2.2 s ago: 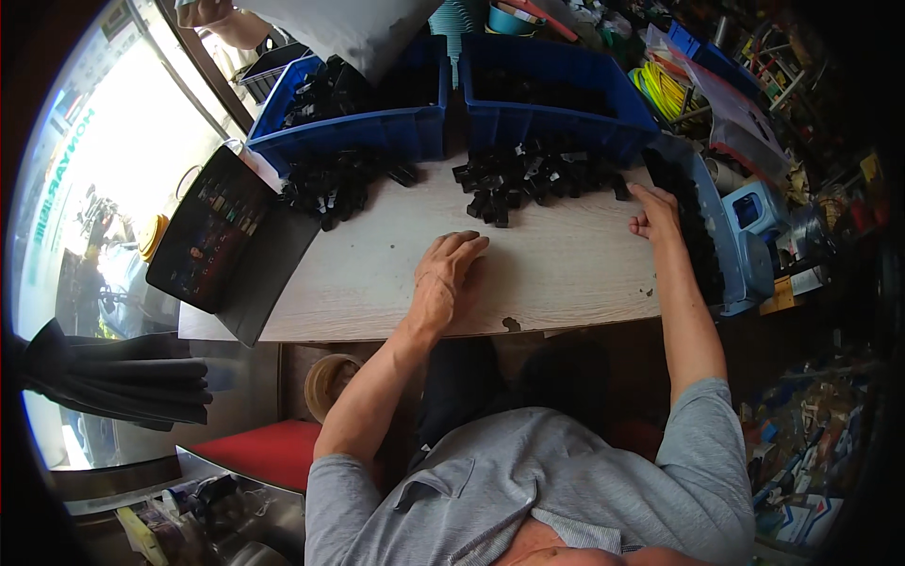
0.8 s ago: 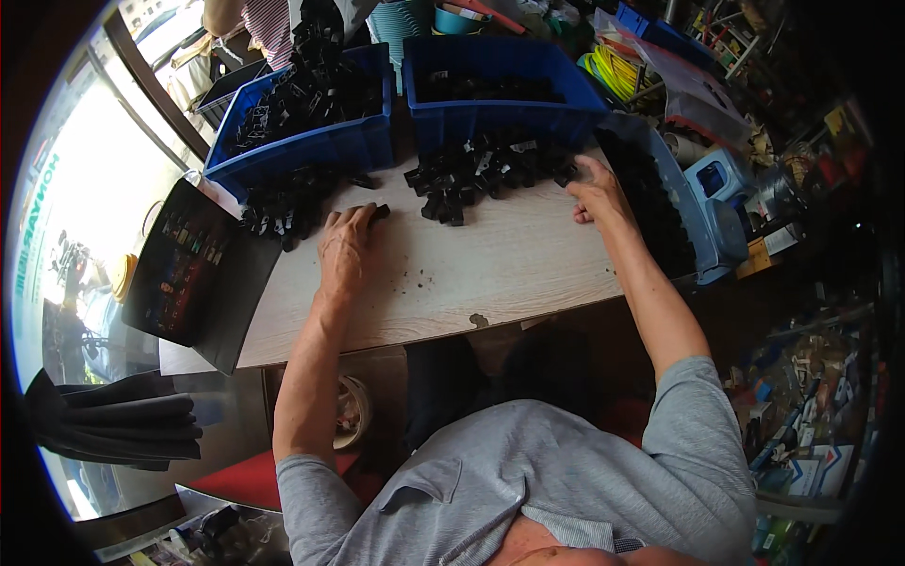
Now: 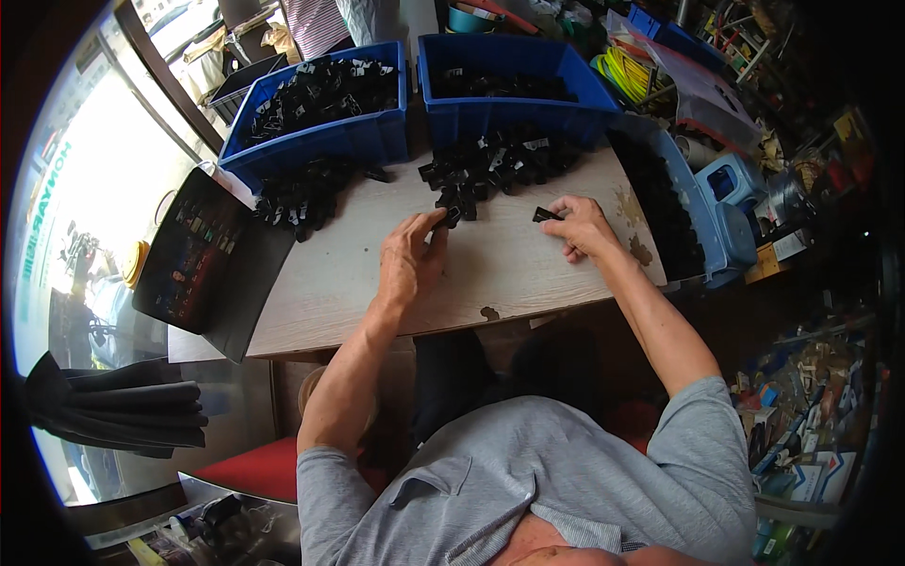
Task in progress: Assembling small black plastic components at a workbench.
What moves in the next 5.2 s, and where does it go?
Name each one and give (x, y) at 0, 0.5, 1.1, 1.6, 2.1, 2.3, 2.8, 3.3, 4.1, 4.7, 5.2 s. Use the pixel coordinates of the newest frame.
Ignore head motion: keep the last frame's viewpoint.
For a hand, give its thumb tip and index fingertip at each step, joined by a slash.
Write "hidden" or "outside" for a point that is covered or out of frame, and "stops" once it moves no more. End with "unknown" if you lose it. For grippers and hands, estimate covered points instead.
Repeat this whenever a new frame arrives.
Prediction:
black plastic housing: (546, 215) (523, 232) (524, 237) (537, 223) (626, 201) hidden hidden hidden hidden hidden hidden
left hand: (440, 232)/(442, 212) (503, 242)/(518, 224) (503, 253)/(520, 225) (439, 209)/(436, 192) (447, 201)/(443, 190) (446, 201)/(444, 190) (462, 204)/(465, 194) (459, 204)/(460, 194) (468, 209)/(469, 211) (376, 186)/(382, 165) (383, 186)/(385, 183)
right hand: (543, 224)/(552, 213) (527, 245)/(516, 229) (524, 246)/(515, 235) (539, 231)/(544, 224) (628, 195)/(630, 198) (601, 195)/(603, 199) (487, 199)/(489, 209) (491, 209)/(491, 216) (477, 225)/(480, 221) (472, 231)/(479, 229) (472, 235)/(481, 229)

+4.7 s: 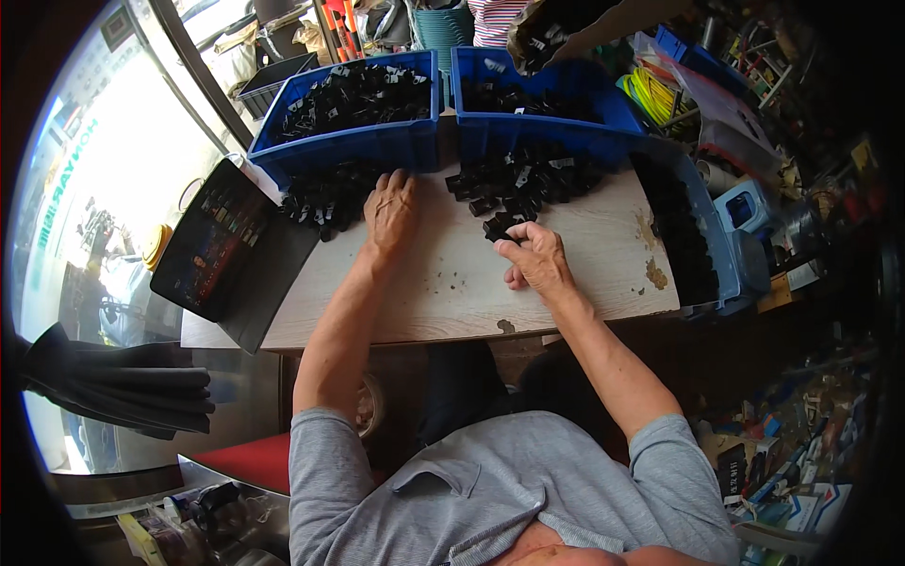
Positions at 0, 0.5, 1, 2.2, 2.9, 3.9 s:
black plastic housing: (506, 236) (507, 239) (502, 243) (507, 258) (496, 259) (541, 242)
small black plastic insert: (417, 182) (424, 184) (447, 205) hidden hidden hidden
left hand: (407, 191)/(415, 172) (413, 192)/(415, 189) (440, 213)/(441, 197) (484, 271)/(502, 250) (403, 219)/(393, 198) (387, 201)/(395, 186)
right hand: (497, 243)/(504, 242) (497, 247)/(506, 242) (496, 252)/(502, 242) (502, 273)/(495, 256) (503, 271)/(507, 257) (541, 245)/(547, 232)

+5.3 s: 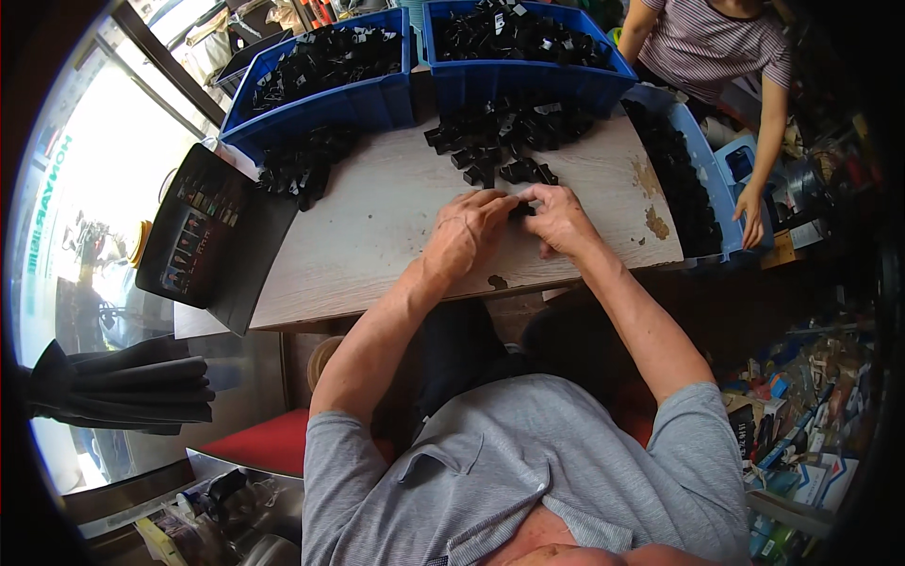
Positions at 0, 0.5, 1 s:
left hand: (500, 214)/(514, 197) (506, 233)/(527, 200) (504, 228)/(522, 199)

